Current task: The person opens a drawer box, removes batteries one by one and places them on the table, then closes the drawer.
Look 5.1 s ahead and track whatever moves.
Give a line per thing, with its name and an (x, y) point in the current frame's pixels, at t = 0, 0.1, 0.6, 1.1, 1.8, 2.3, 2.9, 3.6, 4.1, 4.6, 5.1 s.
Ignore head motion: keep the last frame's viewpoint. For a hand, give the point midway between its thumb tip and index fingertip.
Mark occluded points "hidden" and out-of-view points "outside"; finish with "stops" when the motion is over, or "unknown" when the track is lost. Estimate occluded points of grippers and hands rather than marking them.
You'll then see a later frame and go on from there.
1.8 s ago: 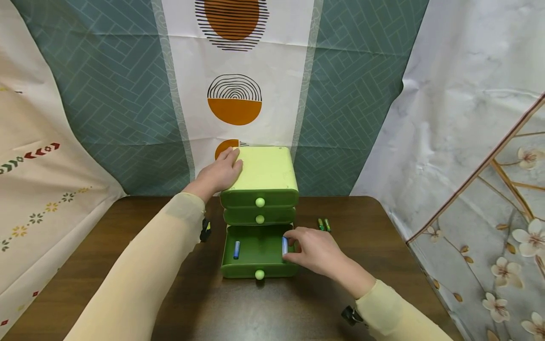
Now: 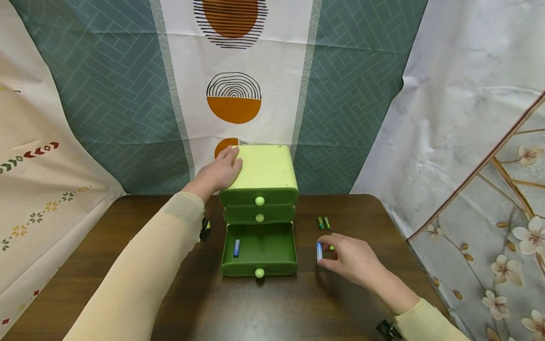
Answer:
blue battery: (319, 251) (321, 252) (326, 260) stops
right hand: (317, 257) (319, 257) (324, 264) (328, 268) (327, 272) (326, 269) (326, 266) (326, 267) (326, 266) (324, 262) (317, 257)

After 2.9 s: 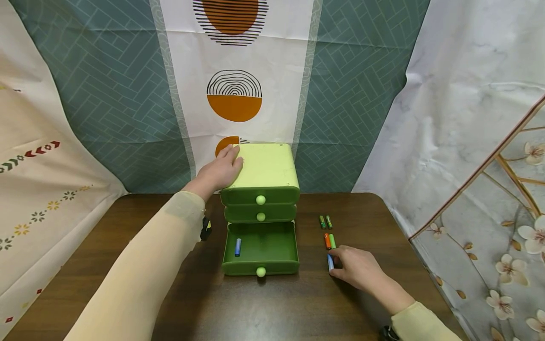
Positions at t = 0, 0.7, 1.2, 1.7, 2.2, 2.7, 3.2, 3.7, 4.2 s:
right hand: (328, 265) (328, 266) (327, 265) (326, 261) (319, 257) (307, 251) (291, 248) (274, 247) (262, 246)

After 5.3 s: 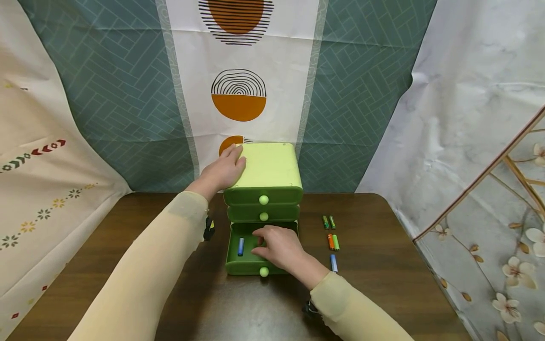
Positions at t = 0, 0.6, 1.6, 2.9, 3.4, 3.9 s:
right hand: (250, 245) (243, 247) (239, 246) (239, 254) stops

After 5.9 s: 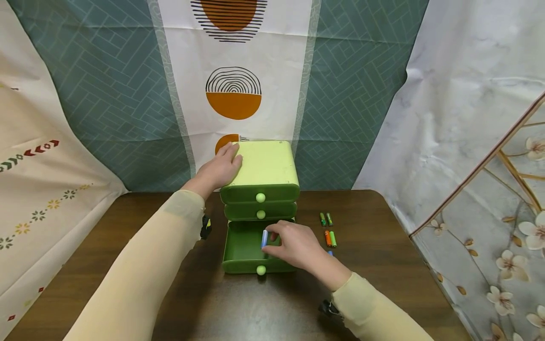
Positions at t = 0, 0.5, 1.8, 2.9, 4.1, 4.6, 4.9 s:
blue battery: (264, 239) (276, 240) (307, 245) (339, 247) (339, 257) stops
right hand: (262, 244) (273, 244) (305, 248) (335, 250) (336, 262) stops

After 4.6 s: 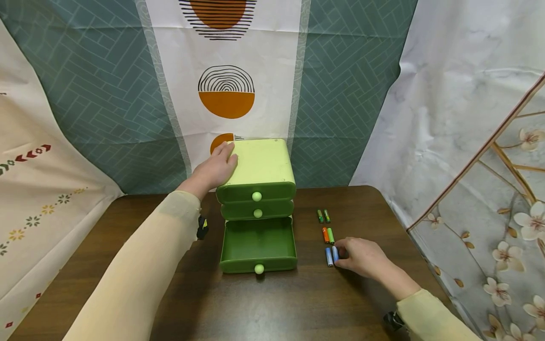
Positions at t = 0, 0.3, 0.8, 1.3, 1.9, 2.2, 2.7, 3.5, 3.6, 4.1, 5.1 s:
right hand: (333, 259) (333, 259) (333, 260) (334, 259) (332, 250) (324, 246) (309, 250) (282, 260) (279, 262) (265, 267) (259, 272)

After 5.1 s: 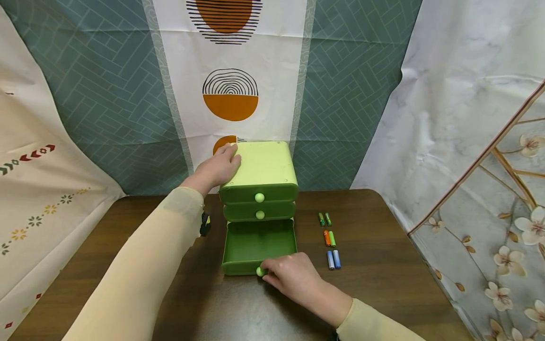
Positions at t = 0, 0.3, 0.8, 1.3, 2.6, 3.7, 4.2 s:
green drawer with round knob: (260, 254) (260, 254) (260, 253) (260, 252) (259, 242) (256, 234) (256, 233)
right hand: (261, 275) (261, 276) (260, 275) (260, 272) (261, 254) (259, 242) (258, 239)

